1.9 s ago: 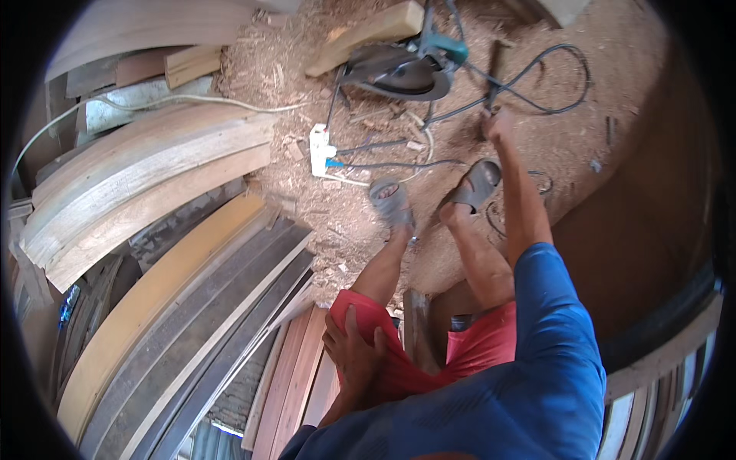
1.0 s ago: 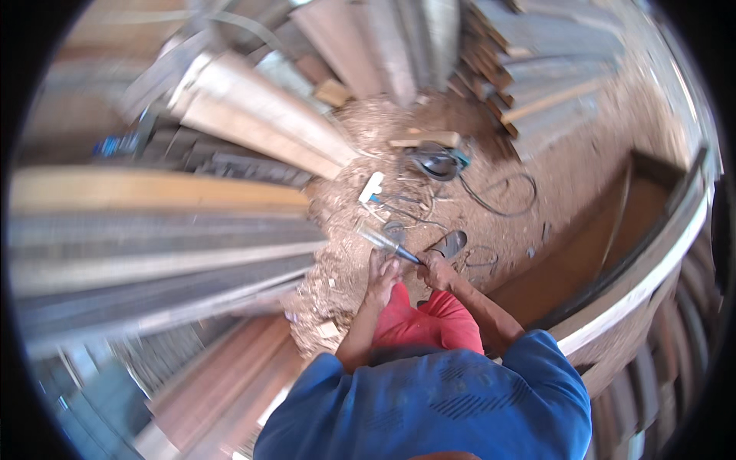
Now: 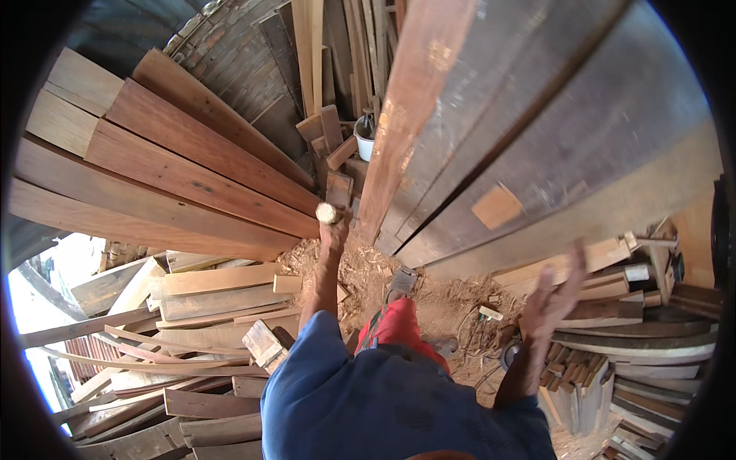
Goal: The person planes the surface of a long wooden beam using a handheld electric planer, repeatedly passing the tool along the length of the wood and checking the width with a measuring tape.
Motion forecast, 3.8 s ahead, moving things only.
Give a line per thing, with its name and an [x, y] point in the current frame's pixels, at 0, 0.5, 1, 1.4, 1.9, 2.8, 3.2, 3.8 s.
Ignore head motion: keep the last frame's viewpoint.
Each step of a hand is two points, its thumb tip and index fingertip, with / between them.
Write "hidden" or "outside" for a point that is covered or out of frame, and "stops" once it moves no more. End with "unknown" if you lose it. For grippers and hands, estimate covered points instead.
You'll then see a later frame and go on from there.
wooden-handled chisel: [328, 215] [328, 128] [366, 114] hidden hidden hidden hidden hidden
left hand: [351, 211]/[343, 209] [342, 124]/[337, 118] [373, 122]/[358, 119] [374, 205]/[368, 201] [440, 287]/[438, 287] [455, 431]/[460, 424] [439, 456]/[452, 446] [439, 459]/[444, 450]
right hand: [553, 266]/[574, 244] [564, 116]/[629, 106] [554, 127]/[622, 112] [534, 132]/[596, 111] [524, 307]/[550, 301] [386, 451]/[383, 450] [384, 450]/[383, 449] outside

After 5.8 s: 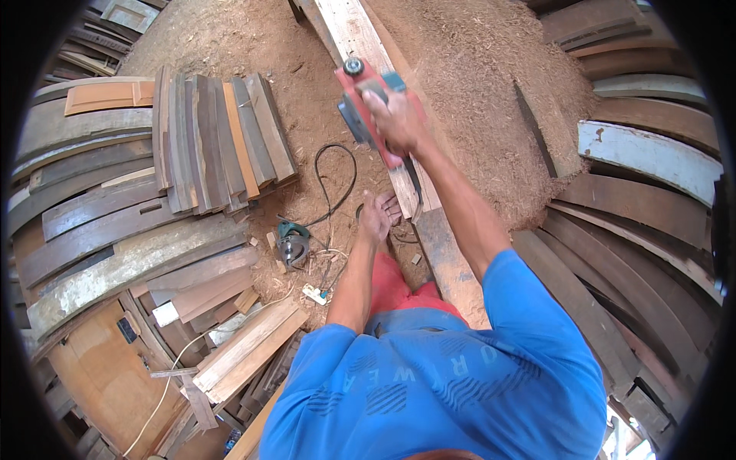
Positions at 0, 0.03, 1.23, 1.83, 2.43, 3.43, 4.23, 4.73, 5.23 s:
red electric planer: [370, 106] [371, 102] [368, 55] [437, 203] [448, 127] [370, 6] [455, 213] [400, 54] [439, 271]
long pale wooden beam: [374, 86] [375, 82] [383, 106] [377, 102] [369, 80] [377, 106] [375, 94] [391, 121] [376, 80]
left hand: [364, 190]/[396, 191] [365, 189]/[396, 191] [371, 187]/[391, 184] [365, 187]/[385, 181] [373, 172]/[386, 168] [390, 177]/[393, 186] [369, 175]/[386, 164] [379, 174]/[379, 171] [404, 244]/[418, 245]
right hand: [369, 101]/[373, 109] [367, 92]/[370, 103] [363, 46]/[370, 71] [422, 221]/[426, 206] [414, 125]/[417, 132] [363, 12]/[367, 30] [449, 237]/[448, 225] [379, 45]/[377, 60] [421, 271]/[423, 259]

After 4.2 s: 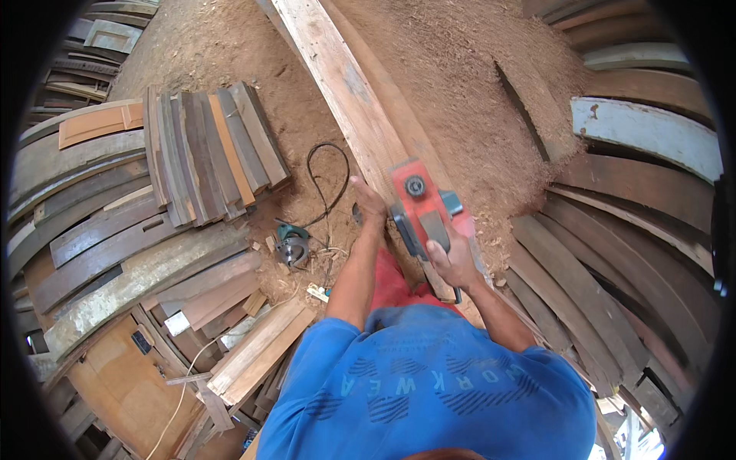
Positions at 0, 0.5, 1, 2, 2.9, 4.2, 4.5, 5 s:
red electric planer: [425, 216] [345, 66] [406, 249] [285, 7] [395, 186] [430, 220] [379, 123] outside
long pale wooden beam: [347, 94] [368, 119] [349, 79] [349, 79] [339, 61] [338, 81] [324, 51] [335, 66]
left hand: [351, 177]/[369, 163] [363, 174]/[364, 170] [395, 242]/[410, 241] [357, 194]/[358, 196] [348, 181]/[361, 166] [352, 164]/[370, 155] [360, 170]/[372, 164] [376, 180]/[366, 169]
right hand: [430, 238]/[430, 224] [339, 46]/[341, 60] [404, 273]/[408, 259] outside [395, 206]/[402, 197] [431, 244]/[434, 231] [380, 128]/[387, 125] outside

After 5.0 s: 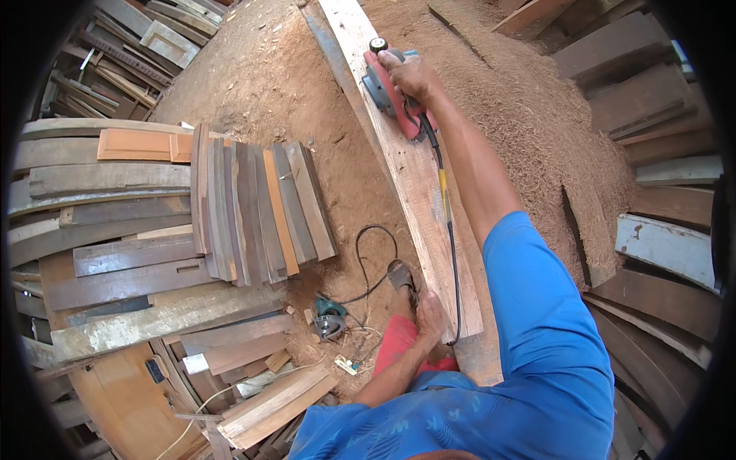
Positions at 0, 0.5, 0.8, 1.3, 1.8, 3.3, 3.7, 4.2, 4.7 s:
red electric planer: [391, 85] [453, 278] [461, 365] [447, 240] [488, 364] [501, 357] stops
long pale wooden beam: [414, 172] [411, 162] [417, 184] [415, 128] [420, 185] [424, 174] [443, 144] [449, 139] [480, 161]
left hand: [435, 293]/[426, 279] [416, 278]/[430, 267] [407, 294]/[431, 297] [415, 291]/[431, 285] [421, 295]/[436, 291] [396, 380]/[457, 339] [419, 445]/[519, 386] [409, 448]/[520, 355] outside/[565, 319]
right hand: [384, 55]/[399, 82] [442, 253]/[443, 243] [452, 374]/[455, 356] [427, 194]/[428, 197] [478, 371]/[485, 345] [485, 342]/[489, 334] [486, 342]/[488, 339] [485, 342]/[486, 345] [485, 342]/[487, 346]

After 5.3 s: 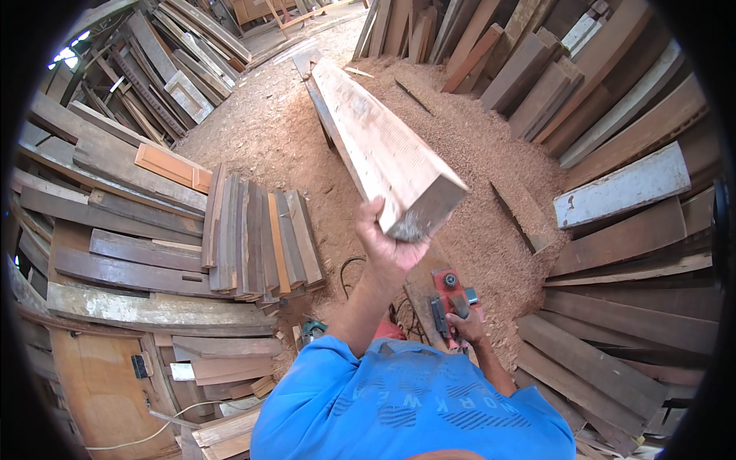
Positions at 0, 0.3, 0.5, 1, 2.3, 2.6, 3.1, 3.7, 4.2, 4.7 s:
red electric planer: [455, 304] [449, 302] [449, 302] [449, 302] [421, 300] [394, 239] [428, 298] [392, 209] [431, 281] [380, 179]
long pale wooden beam: [379, 140] [368, 175] [369, 177] [355, 165] [372, 192] [367, 180] [377, 194] [366, 165] [375, 196] [358, 162]
left hand: [374, 200]/[408, 172] [366, 252]/[399, 235] [378, 264]/[404, 250] [412, 258]/[373, 247] [400, 288]/[405, 274] [400, 288]/[403, 279] [399, 291]/[406, 282] stops
right hand: [448, 316]/[451, 319] [447, 277]/[461, 255] [406, 270]/[426, 238] [406, 298]/[417, 267] [427, 317]/[428, 314] [392, 234]/[396, 244] [431, 317]/[432, 308] [384, 196]/[387, 209] [430, 305]/[432, 304] [372, 168]/[377, 184]

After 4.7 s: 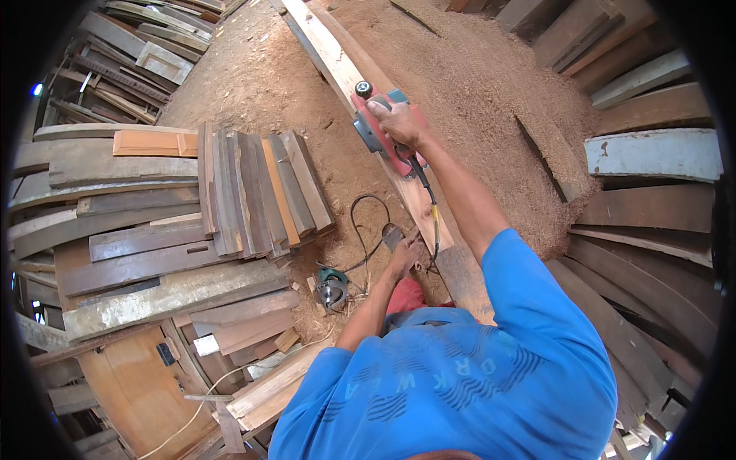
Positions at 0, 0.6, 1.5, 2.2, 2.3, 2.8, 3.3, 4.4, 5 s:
red electric planer: [383, 124] [462, 270] [375, 118] [431, 240] [414, 210] [377, 112] [456, 262] [370, 94] [437, 252]
long pale wooden beam: [354, 98] [384, 139] [379, 152] [378, 126] [366, 122] [384, 143] [385, 133] [378, 132] [378, 132]
left hand: [419, 243]/[424, 235] [417, 244]/[423, 230] [422, 247]/[427, 243] [420, 245]/[425, 237] [420, 251]/[423, 247] [422, 247]/[425, 238] [417, 241]/[421, 231] [400, 269]/[402, 266] [417, 291]/[417, 283]
right hand: [371, 108]/[380, 125] [465, 286]/[466, 276] [366, 96]/[372, 114] [432, 254]/[436, 249] [415, 220]/[419, 219] [359, 90]/[370, 110] [458, 277]/[458, 272] [354, 77]/[359, 90] [440, 269]/[443, 258]

